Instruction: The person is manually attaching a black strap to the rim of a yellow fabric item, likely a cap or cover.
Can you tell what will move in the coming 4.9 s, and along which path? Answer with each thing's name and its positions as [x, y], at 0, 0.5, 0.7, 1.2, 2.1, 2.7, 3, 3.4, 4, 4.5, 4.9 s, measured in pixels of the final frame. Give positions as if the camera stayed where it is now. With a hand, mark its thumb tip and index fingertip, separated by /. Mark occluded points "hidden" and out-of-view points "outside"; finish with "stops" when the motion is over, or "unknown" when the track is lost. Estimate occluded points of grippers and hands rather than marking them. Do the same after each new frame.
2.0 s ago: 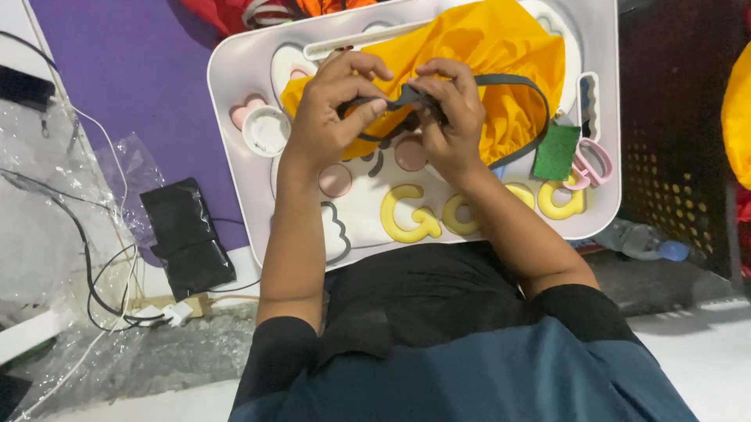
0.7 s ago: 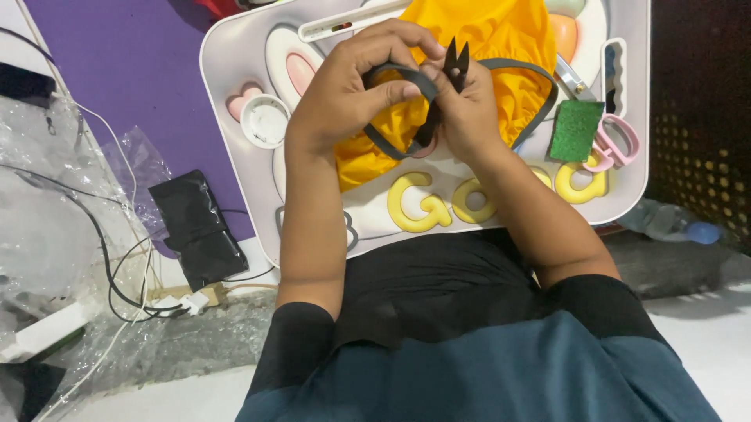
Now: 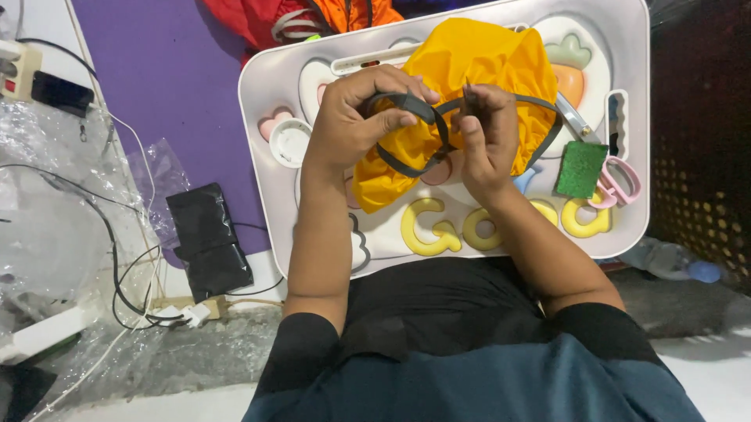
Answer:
yellow fabric cover with dark trim: [458, 80] [461, 84] [466, 85] stops
black thread snips: [471, 105] [448, 130] [445, 131] [447, 131] [446, 132] [448, 134] [446, 133] [449, 135] [458, 130] [458, 129] [452, 131]
left hand: [420, 126]/[409, 108] [418, 124]/[414, 108] [419, 128]/[416, 110] [425, 124]/[424, 111] stops
right hand: [468, 119]/[473, 91] [440, 135]/[453, 111] [436, 136]/[450, 112] [436, 134]/[448, 113] [437, 136]/[449, 117] [437, 138]/[452, 117] [437, 133]/[450, 118] [436, 140]/[451, 118] [452, 138]/[463, 114] [452, 137]/[463, 115] [446, 138]/[456, 117]

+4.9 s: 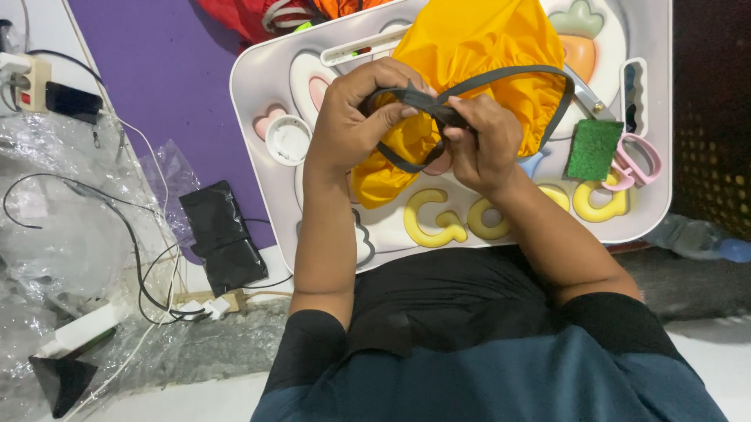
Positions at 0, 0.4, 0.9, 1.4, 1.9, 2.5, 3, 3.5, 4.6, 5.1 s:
black thread snips: [449, 115] [448, 107] [435, 103] [432, 101] [434, 105] [431, 106] [433, 115] [432, 106] stops
right hand: [444, 123]/[453, 99] [445, 115]/[453, 94] [435, 108]/[448, 86] [442, 104]/[445, 92] [436, 111]/[447, 90] [437, 108]/[445, 92] [433, 117]/[445, 98] [438, 111]/[443, 96] [441, 110]/[447, 96] [434, 110]/[446, 93]

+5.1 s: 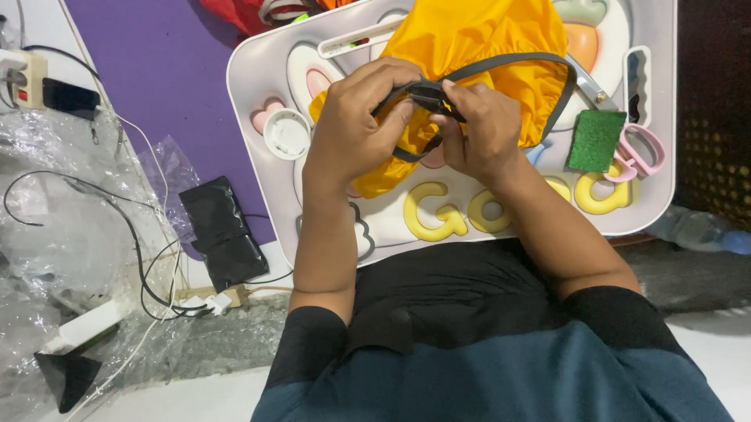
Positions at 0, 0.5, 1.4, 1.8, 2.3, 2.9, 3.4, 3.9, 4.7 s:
yellow fabric cover with dark trim: [460, 55] [460, 57] [459, 57] [460, 58] [461, 58] [467, 61] [476, 50] [475, 67] [473, 60]
black thread snips: [434, 100] [446, 106] [434, 101] [439, 107] [432, 106] [500, 94] [481, 104] [434, 149] [455, 105]
left hand: [411, 108]/[418, 86] [408, 101]/[412, 86] [407, 106]/[415, 85] [405, 101]/[408, 85] [406, 104]/[413, 85] [422, 126]/[419, 103] [415, 112]/[424, 95] [394, 117]/[407, 85] [415, 103]/[392, 84]
right hand: [434, 104]/[446, 86] [441, 108]/[455, 89] [435, 105]/[443, 88] [440, 109]/[449, 92] [433, 107]/[444, 88] [475, 93]/[495, 80] [449, 104]/[453, 85] [430, 128]/[422, 112] [439, 108]/[453, 75]

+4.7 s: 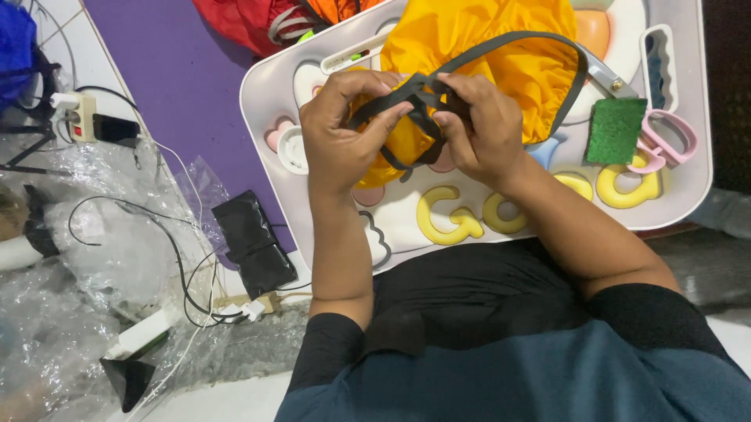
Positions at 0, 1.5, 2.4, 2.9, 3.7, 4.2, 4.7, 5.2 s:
yellow fabric cover with dark trim: [461, 61] [463, 65] [463, 67] [465, 66] [459, 68] [461, 65] [447, 58] [415, 79]
left hand: [407, 108]/[380, 93] [400, 99]/[374, 67] [396, 103]/[370, 74] [397, 108]/[369, 78] [397, 110]/[386, 95] [397, 114]/[383, 100] [403, 111]/[382, 96] [395, 108]/[383, 94]
right hand: [435, 111]/[444, 78] [432, 117]/[438, 89] [433, 118]/[436, 93] [430, 124]/[435, 96] [437, 119]/[441, 93] [437, 125]/[446, 95] [431, 122]/[433, 85] [455, 138]/[458, 87]

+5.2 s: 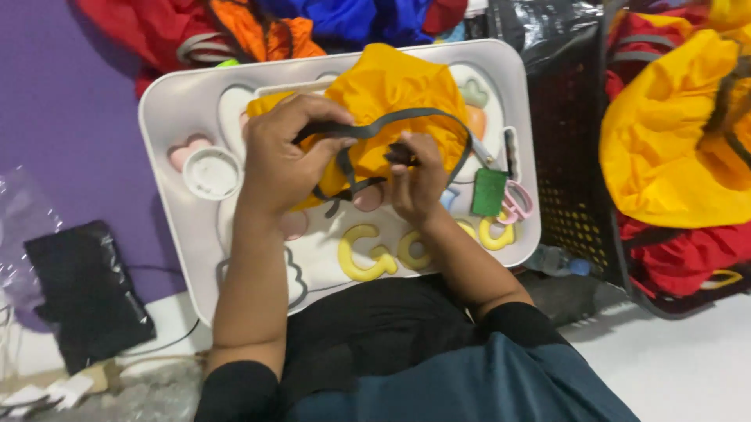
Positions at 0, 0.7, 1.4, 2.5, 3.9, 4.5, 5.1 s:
yellow fabric cover with dark trim: [378, 115] [389, 105] [412, 104] [407, 105] [408, 107] stops
black thread snips: [400, 154] [394, 145] [393, 147] [396, 140] [384, 140] [383, 142] [391, 144]
right hand: [397, 171]/[401, 131] [385, 153]/[399, 132] [382, 152]/[392, 130] [388, 151]/[395, 126] [379, 148]/[390, 131] [379, 151]/[390, 134] [393, 151]/[391, 130]

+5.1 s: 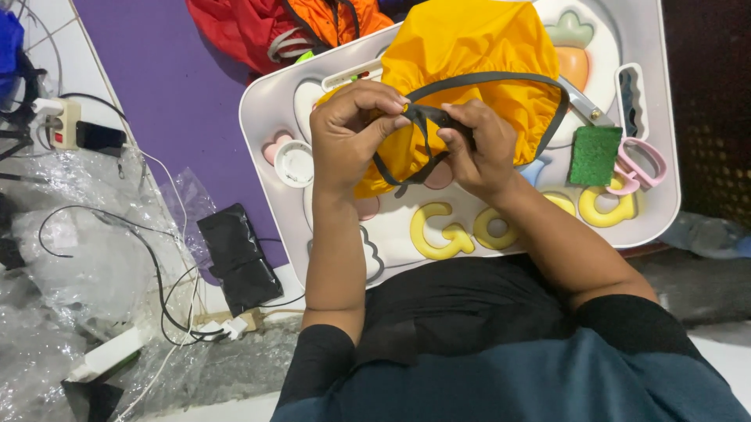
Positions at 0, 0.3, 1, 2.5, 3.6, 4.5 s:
left hand: [412, 116]/[401, 112] [415, 115]/[404, 113] [412, 117]/[404, 111] [410, 121]/[404, 111] [406, 108]/[399, 104] [402, 118]/[392, 97]

